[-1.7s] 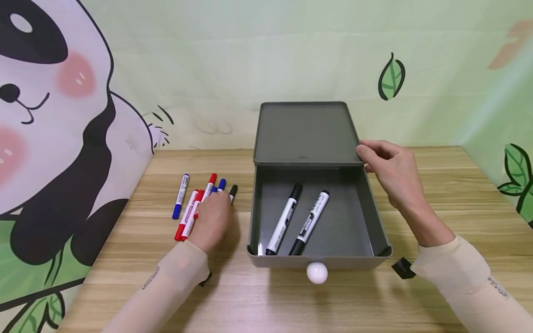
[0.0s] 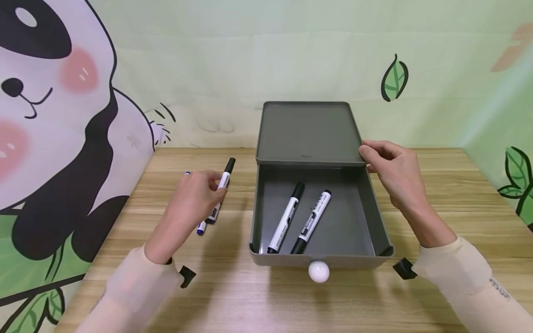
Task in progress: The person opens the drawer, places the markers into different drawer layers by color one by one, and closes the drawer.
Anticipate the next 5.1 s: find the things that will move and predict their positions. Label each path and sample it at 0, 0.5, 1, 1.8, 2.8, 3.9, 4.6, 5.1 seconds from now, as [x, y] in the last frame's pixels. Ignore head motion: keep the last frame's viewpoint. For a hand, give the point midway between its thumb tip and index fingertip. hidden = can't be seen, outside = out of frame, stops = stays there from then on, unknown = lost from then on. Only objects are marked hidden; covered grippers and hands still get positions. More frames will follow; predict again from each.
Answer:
black-capped white marker: [221, 190] [220, 185] [224, 181] [245, 177] [287, 199] [279, 215] stops
left hand: [225, 183] [227, 181] [231, 176] [253, 171] [288, 195] [281, 187] [275, 202] [288, 230]

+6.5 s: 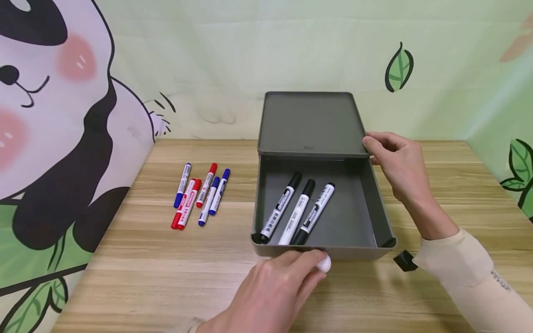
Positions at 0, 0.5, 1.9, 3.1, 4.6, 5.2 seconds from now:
gray drawer with white knob: [320, 209] [320, 209] [318, 189] [313, 174] [312, 167] [312, 167]
left hand: [319, 259] [318, 259] [318, 223] [309, 184] [300, 183] [304, 191]

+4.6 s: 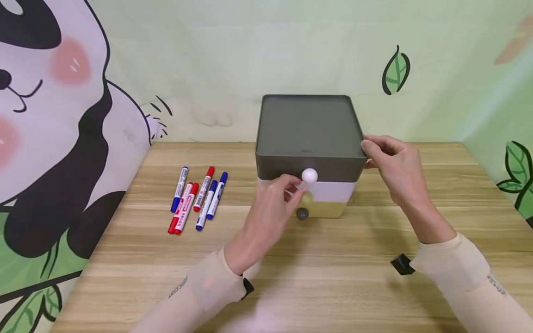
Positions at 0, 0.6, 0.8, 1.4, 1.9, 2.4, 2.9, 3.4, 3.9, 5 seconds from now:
white drawer with yellow knob: [310, 191] [310, 191] [310, 191] [310, 192] [310, 197] [310, 206] [312, 215] [310, 222] [310, 229] [312, 232]
left hand: [298, 186] [303, 194] [304, 195] [305, 195] [305, 202] [307, 216] [307, 235] [307, 249] [309, 266] [309, 279]

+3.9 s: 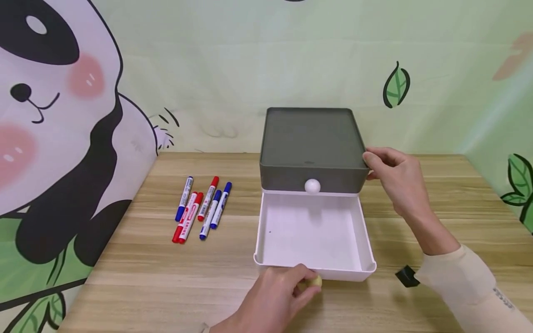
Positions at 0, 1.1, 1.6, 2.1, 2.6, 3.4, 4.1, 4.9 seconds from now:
left hand: [312, 275] [312, 288] [301, 279] [260, 235] [216, 200] [198, 195] [194, 208] [195, 214]

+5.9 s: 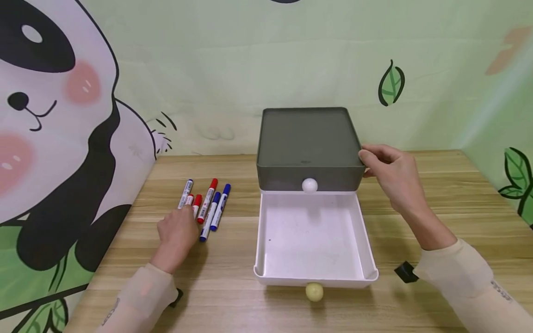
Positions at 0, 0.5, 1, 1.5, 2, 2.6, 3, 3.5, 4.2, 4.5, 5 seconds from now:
red-capped white marker: [192, 218] [191, 214] [194, 207] [208, 208] [227, 220] [251, 232] [272, 234] [281, 234] [279, 239] stops
left hand: [192, 218] [194, 212] [198, 203] [211, 205] [229, 217] [252, 228] [270, 230] [278, 229] [277, 219] [267, 215] [235, 203]

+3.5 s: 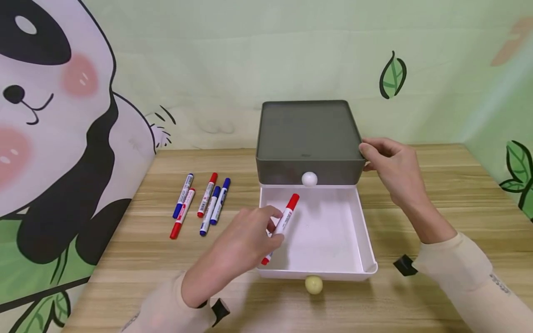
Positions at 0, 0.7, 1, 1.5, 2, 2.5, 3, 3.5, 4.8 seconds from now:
left hand: [278, 224] [276, 213] [267, 209] [235, 198] [200, 190] [187, 189] [184, 195] [185, 204] [187, 209]

